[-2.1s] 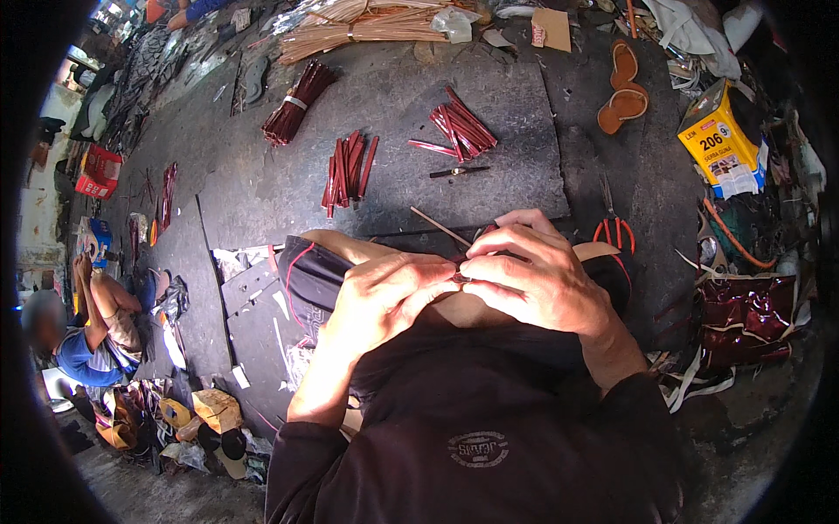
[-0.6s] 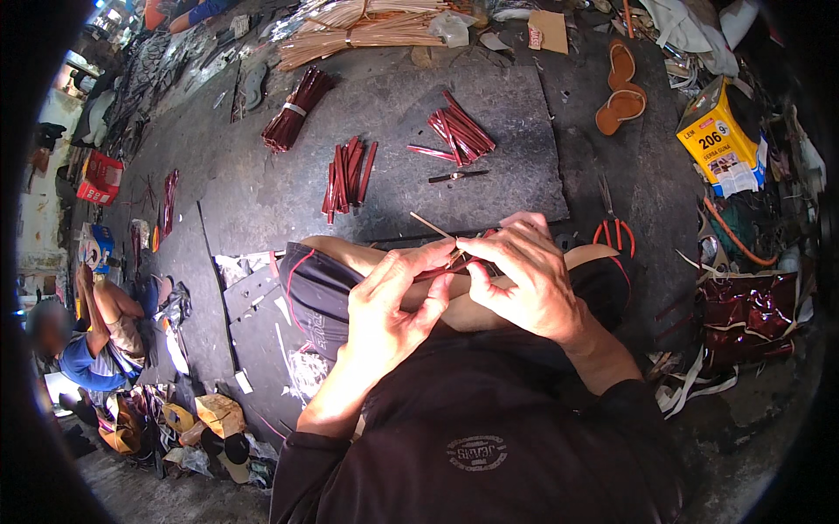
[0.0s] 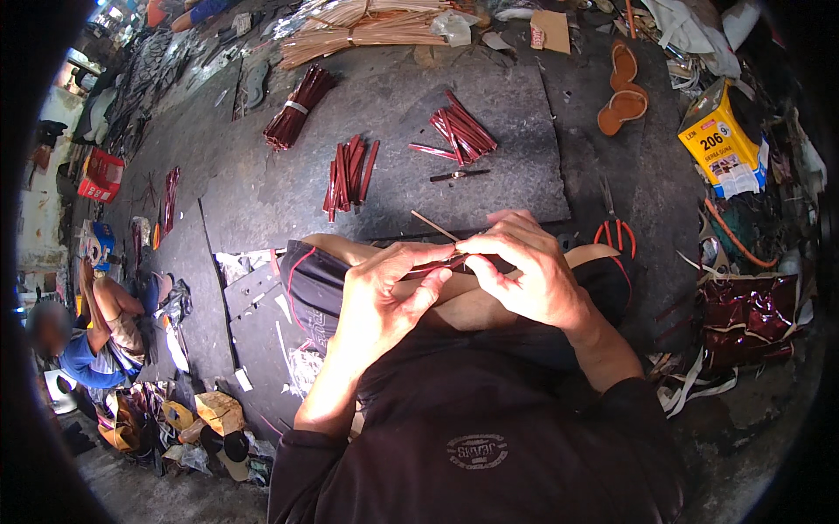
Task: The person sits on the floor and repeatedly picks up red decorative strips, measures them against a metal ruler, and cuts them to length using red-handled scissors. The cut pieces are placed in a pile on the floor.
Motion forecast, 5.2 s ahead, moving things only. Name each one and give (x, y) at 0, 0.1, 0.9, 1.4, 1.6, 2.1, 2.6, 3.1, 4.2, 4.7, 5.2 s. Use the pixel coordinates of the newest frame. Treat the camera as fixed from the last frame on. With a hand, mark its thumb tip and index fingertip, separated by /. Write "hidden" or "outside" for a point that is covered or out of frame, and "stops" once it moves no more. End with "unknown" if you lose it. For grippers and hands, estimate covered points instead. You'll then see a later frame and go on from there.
left hand: (442, 275)/(444, 243) (445, 278)/(449, 250) (441, 277)/(439, 249) (445, 280)/(441, 256) (452, 287)/(451, 262) (427, 264)/(423, 234) (440, 269)/(440, 253) (432, 259)/(436, 246) (424, 256)/(429, 237) (434, 266)/(429, 234) (450, 255)/(451, 246)
right hand: (477, 259)/(471, 248) (477, 261)/(472, 251) (484, 273)/(483, 216) (481, 286)/(483, 235) (488, 281)/(483, 247) (471, 261)/(466, 241) (456, 266)/(466, 236) (457, 265)/(462, 233) (483, 255)/(478, 233) (484, 260)/(479, 244) (482, 277)/(471, 262)

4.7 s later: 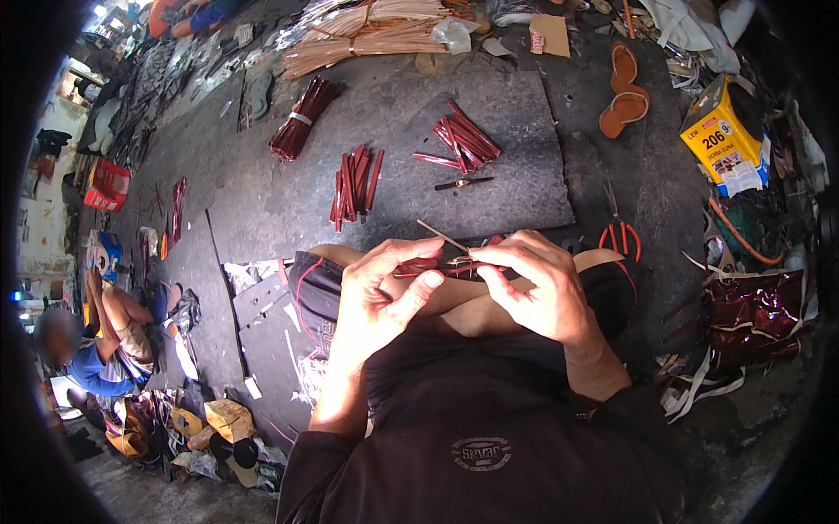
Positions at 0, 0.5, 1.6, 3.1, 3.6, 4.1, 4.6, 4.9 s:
red strap with metal ornament: (455, 265) (454, 283) (455, 252) (441, 229) (441, 226) (459, 224) (462, 230) (453, 240)
left hand: (439, 276)/(434, 244) (455, 265)/(456, 256) (447, 255)/(444, 231) (437, 224)/(438, 231) (438, 221)/(437, 233) (456, 256)/(458, 228) (446, 257)/(457, 236) (450, 240)/(446, 241)
right hand: (489, 269)/(483, 253) (487, 286)/(476, 271) (466, 266)/(466, 245) (458, 248)/(455, 233) (456, 244)/(457, 225) (465, 243)/(467, 230) (470, 251)/(472, 235) (462, 262)/(466, 249)

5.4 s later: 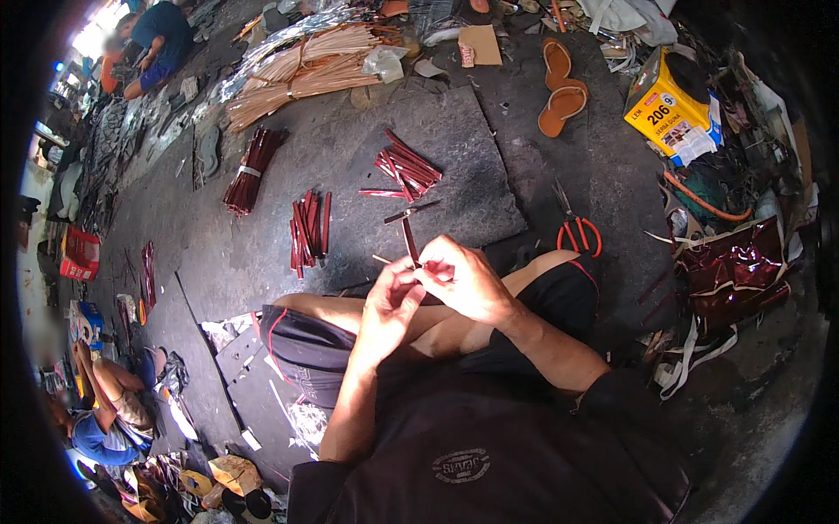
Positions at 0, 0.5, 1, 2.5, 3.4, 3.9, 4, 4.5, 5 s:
red strap with metal ornament: (413, 253) (450, 239) (393, 233) (407, 237) (403, 240) (402, 240) (402, 240) (404, 240) (393, 240)
red-handled scissors: (573, 219) (573, 219) (573, 219) (590, 186) (449, 259) (445, 256) (445, 256) (443, 254) (438, 246)
left hand: (414, 282)/(416, 259) (433, 267)/(441, 251) (382, 248)/(387, 242) (398, 242)/(386, 242) (401, 241)/(390, 239) (401, 242)/(390, 239) (401, 242)/(390, 239) (402, 242)/(391, 238) (424, 255)/(444, 266)
right hand: (422, 276)/(427, 263) (447, 262)/(457, 247) (523, 181)/(520, 175) (588, 202)/(593, 198) (457, 220)/(460, 291) (451, 220)/(459, 288) (451, 220)/(457, 288) (449, 216)/(456, 287) (435, 206)/(451, 279)

